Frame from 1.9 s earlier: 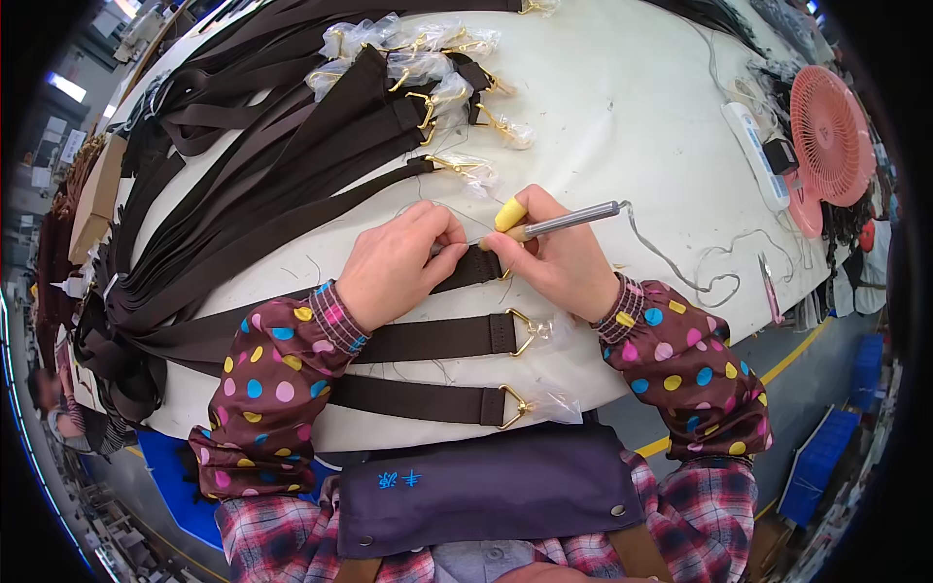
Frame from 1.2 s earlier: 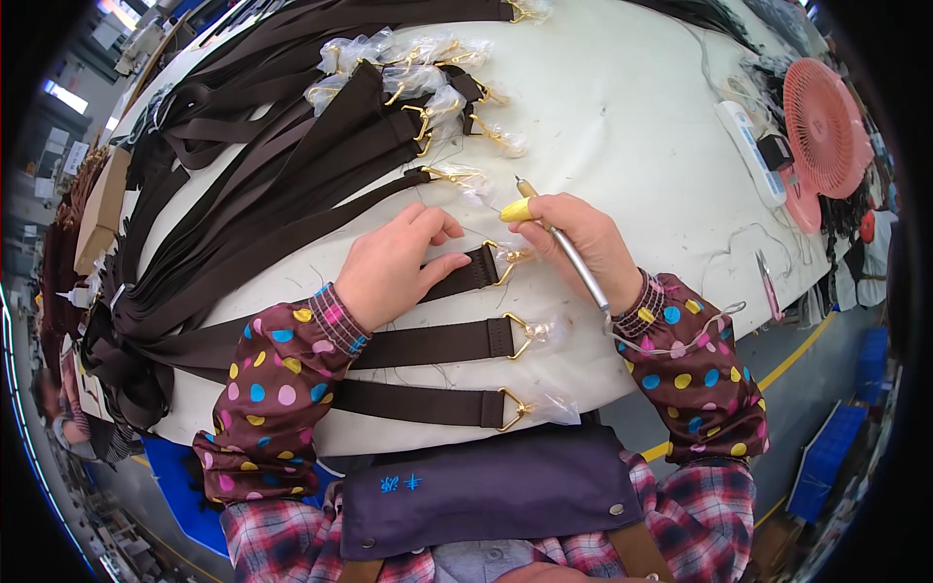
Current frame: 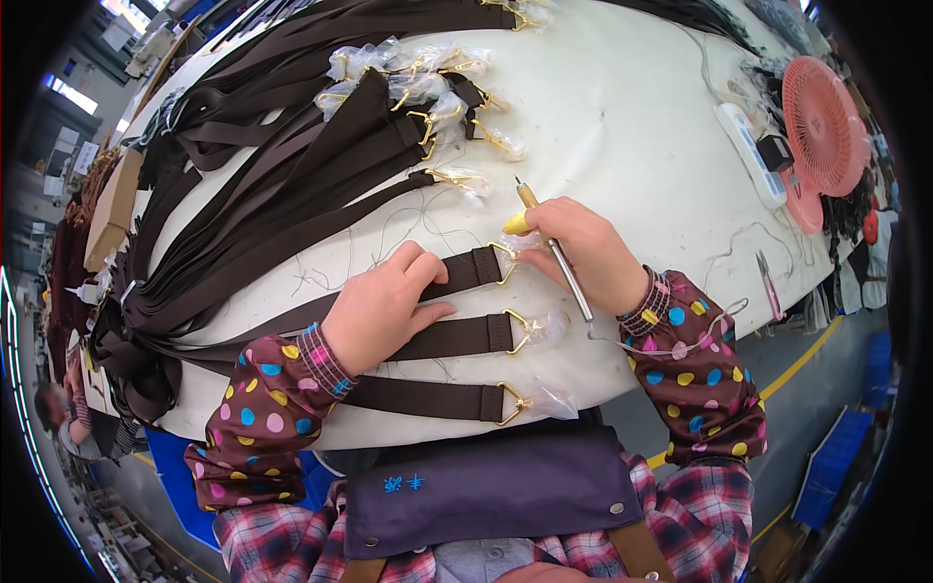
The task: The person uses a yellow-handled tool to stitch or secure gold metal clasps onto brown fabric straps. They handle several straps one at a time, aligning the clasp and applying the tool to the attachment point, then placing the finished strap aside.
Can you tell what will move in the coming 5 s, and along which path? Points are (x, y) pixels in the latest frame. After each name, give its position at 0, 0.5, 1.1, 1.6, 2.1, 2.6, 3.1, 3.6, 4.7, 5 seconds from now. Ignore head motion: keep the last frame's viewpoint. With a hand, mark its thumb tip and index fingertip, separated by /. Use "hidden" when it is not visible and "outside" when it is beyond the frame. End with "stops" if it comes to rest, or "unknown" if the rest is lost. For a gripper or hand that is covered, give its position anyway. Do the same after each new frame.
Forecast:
corded silver heat pen: (557, 251) (574, 239) (557, 240) (553, 242) (563, 231) (558, 234) (561, 230) (554, 227) stops
left hand: (439, 311)/(431, 282) (460, 283)/(454, 269) (466, 272)/(450, 270) (466, 271)/(450, 270) (472, 280)/(474, 263) (476, 276)/(476, 267) (474, 259)/(465, 253) (469, 248)/(460, 244) stops
right hand: (525, 254)/(524, 225) (504, 266)/(505, 248) (493, 266)/(513, 253) (492, 267)/(512, 255) (499, 255)/(518, 245) (498, 259)/(517, 251) (499, 256)/(514, 247) (487, 245)/(507, 236) (493, 240)/(512, 232) (494, 241)/(513, 232)

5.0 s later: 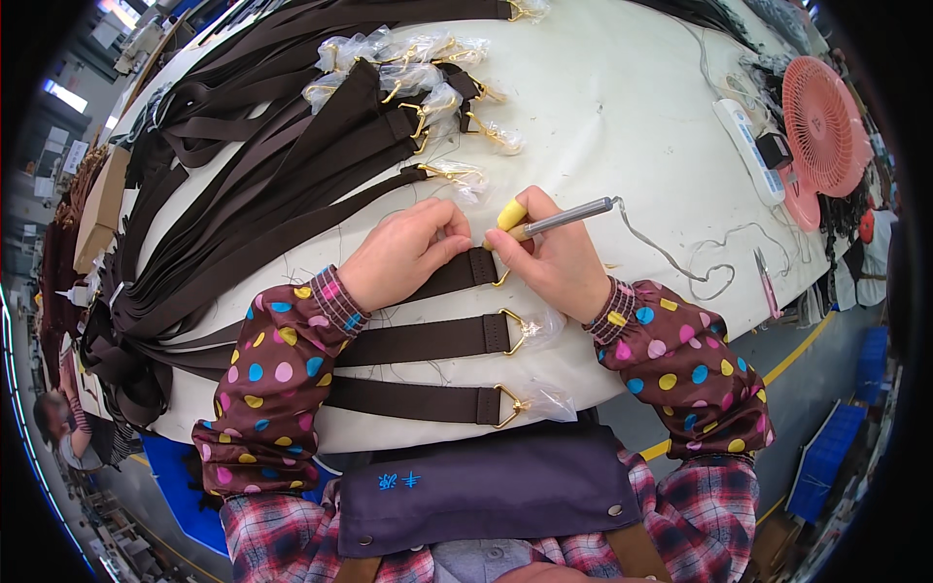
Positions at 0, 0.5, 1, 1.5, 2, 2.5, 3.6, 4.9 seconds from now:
corded silver heat pen: (554, 222) (566, 240) (505, 207) (578, 224) (553, 182) (536, 184) (574, 214) (557, 223)
brown strap with gold clasp: (440, 278) (428, 316) stops
brown strap with gold clasp: (318, 219) (318, 219) (382, 218) (425, 272) (431, 276) (433, 282) (451, 255) (451, 265)
left hand: (464, 245)/(456, 237) (422, 272)/(415, 248) (401, 218)/(392, 213) (448, 278)/(445, 268) (454, 284)/(449, 273) (453, 294)/(450, 280) (476, 274)/(467, 260) unknown
right hand: (491, 238)/(510, 229) (509, 225)/(507, 211) (481, 210)/(478, 176) (537, 218)/(529, 197) (490, 187)/(500, 200) (477, 196)/(476, 196) (508, 238)/(517, 232) (499, 246)/(518, 236)

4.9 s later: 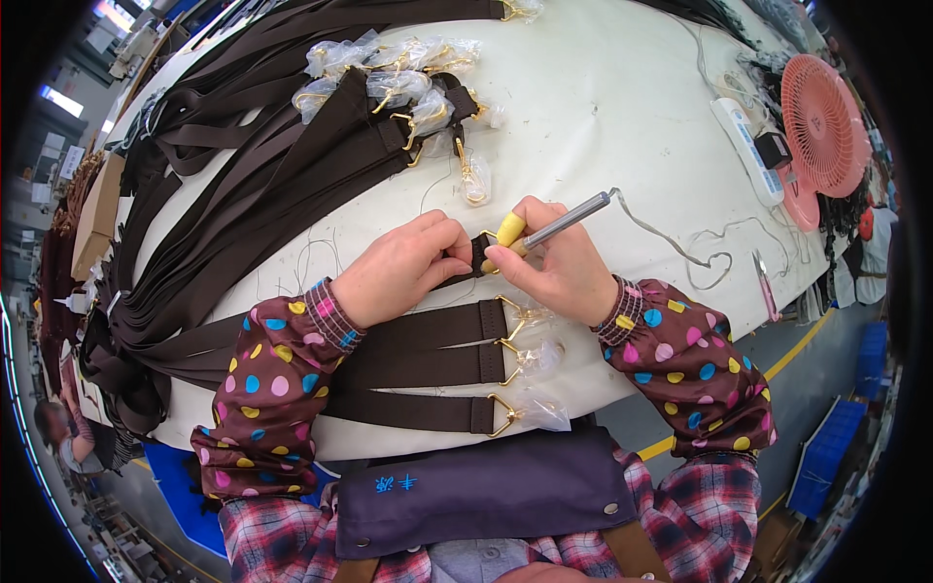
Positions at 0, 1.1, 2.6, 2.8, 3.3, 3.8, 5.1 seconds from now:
right hand: (493, 253)/(512, 243) (491, 250)/(512, 242) (497, 247)/(517, 239) (497, 246)/(516, 239) (497, 237)/(516, 228) (483, 232)/(503, 221) (484, 233)/(504, 224)

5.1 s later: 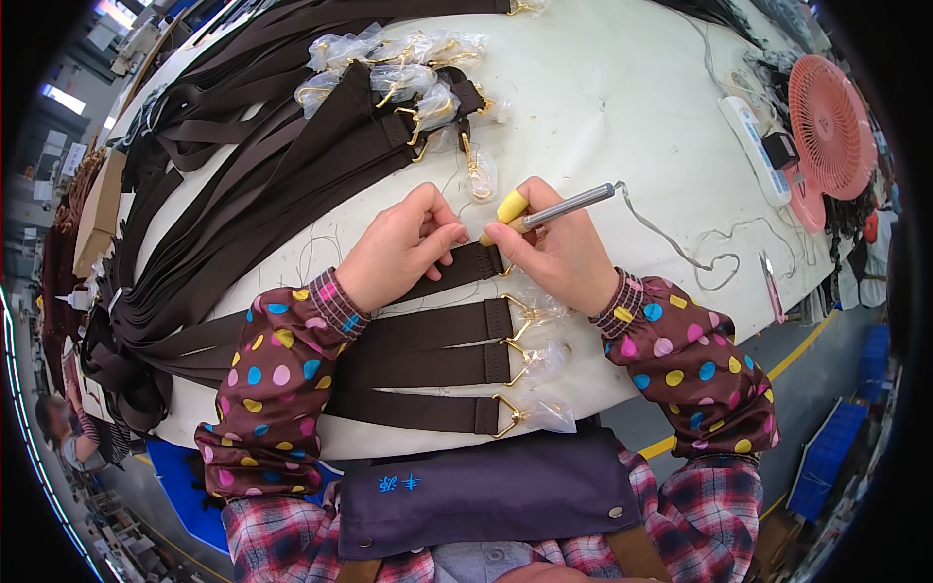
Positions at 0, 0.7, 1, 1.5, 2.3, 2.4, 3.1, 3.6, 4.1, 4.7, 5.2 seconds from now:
corded silver heat pen: (553, 213) (564, 206) (562, 207) (559, 208) (561, 209) (560, 209) (576, 249) (552, 247) (560, 238) (578, 206) (578, 202)
brown strap with gold clasp: (445, 273) (446, 262) (450, 273) (447, 274) (448, 273) (448, 273) (460, 260) (420, 275) (447, 241) (451, 257) (445, 253)
left hand: (462, 229)/(447, 231) (471, 260)/(452, 243) (464, 246)/(456, 239) (465, 243)/(457, 239) (463, 240)/(455, 237) (463, 239)/(455, 236) (489, 273)/(462, 238) (423, 223)/(407, 205) (427, 262)/(435, 252) (469, 276)/(466, 247) (463, 263)/(459, 225)
right hand: (491, 231)/(511, 222) (497, 221)/(519, 215) (497, 222)/(521, 217) (496, 224)/(516, 218) (498, 224)/(517, 218) (497, 225)/(516, 219) (523, 239)/(529, 212) (519, 253)/(521, 225) (520, 243)/(524, 215) (505, 231)/(510, 224) (507, 229)/(522, 220)

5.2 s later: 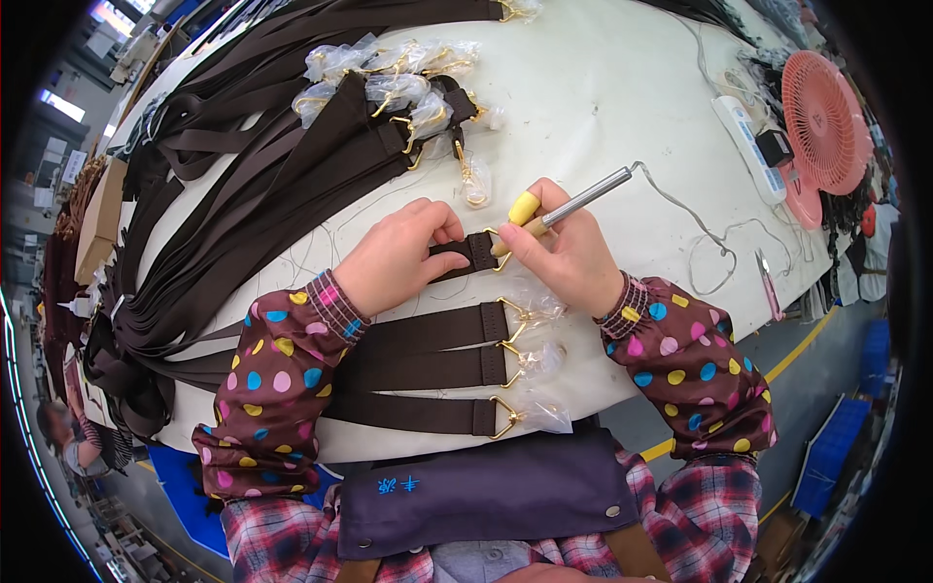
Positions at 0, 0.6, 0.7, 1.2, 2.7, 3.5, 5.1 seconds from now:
corded silver heat pen: (571, 206) (570, 206) (570, 207) (579, 201) (582, 202) (557, 219) (557, 205)
brown strap with gold clasp: (442, 258) (440, 263) (446, 262) (408, 272) (432, 261) (446, 261) (446, 258)
left hand: (460, 267)/(455, 230) (444, 237)/(435, 238) (442, 238)/(433, 242) (363, 200)/(351, 191) (417, 263)/(405, 235) (460, 259)/(448, 258) unknown
right hand: (502, 233)/(517, 224) (502, 230)/(518, 224) (502, 231)/(517, 225) (511, 220)/(526, 215) (514, 218)/(528, 215) (492, 246)/(509, 237) (491, 222)/(514, 214)

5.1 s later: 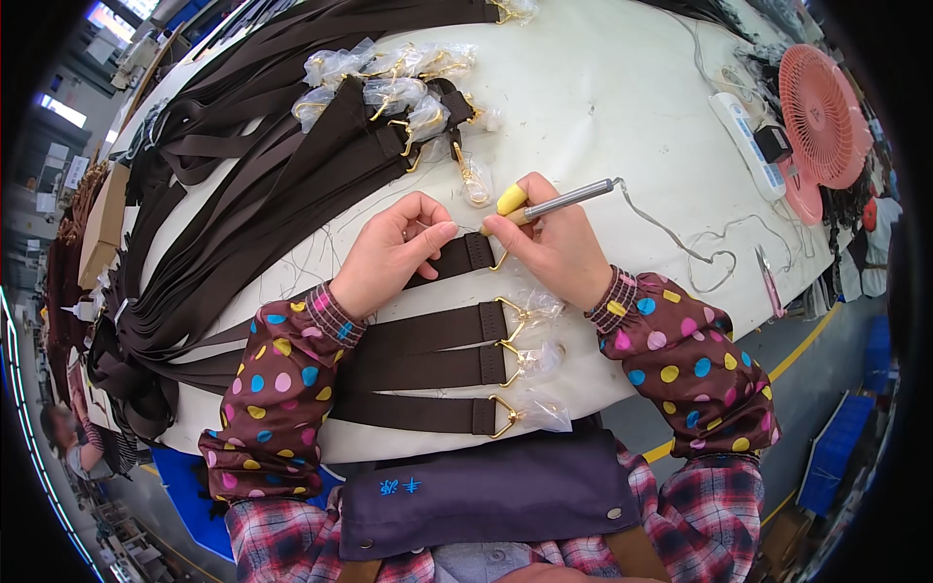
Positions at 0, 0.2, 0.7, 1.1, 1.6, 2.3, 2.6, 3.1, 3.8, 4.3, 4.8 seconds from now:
corded silver heat pen: (553, 206) (552, 206) (556, 204) (560, 204) (556, 208) (552, 210) (552, 211) (551, 206) (549, 207) (535, 238) (585, 257)
brown strap with gold clasp: (443, 259) (443, 260) (427, 264) (445, 262) (438, 272) (437, 271) (436, 270) (433, 266) (431, 267) (460, 263) (404, 334)
right hand: (488, 224)/(510, 215) (487, 223)/(510, 215) (489, 220)/(510, 214) (494, 232)/(511, 226) (493, 237)/(509, 231) (492, 238)/(509, 232) (491, 237)/(510, 231) (485, 229)/(504, 217) (484, 229)/(503, 216) (506, 225)/(505, 209) (538, 246)/(527, 240)

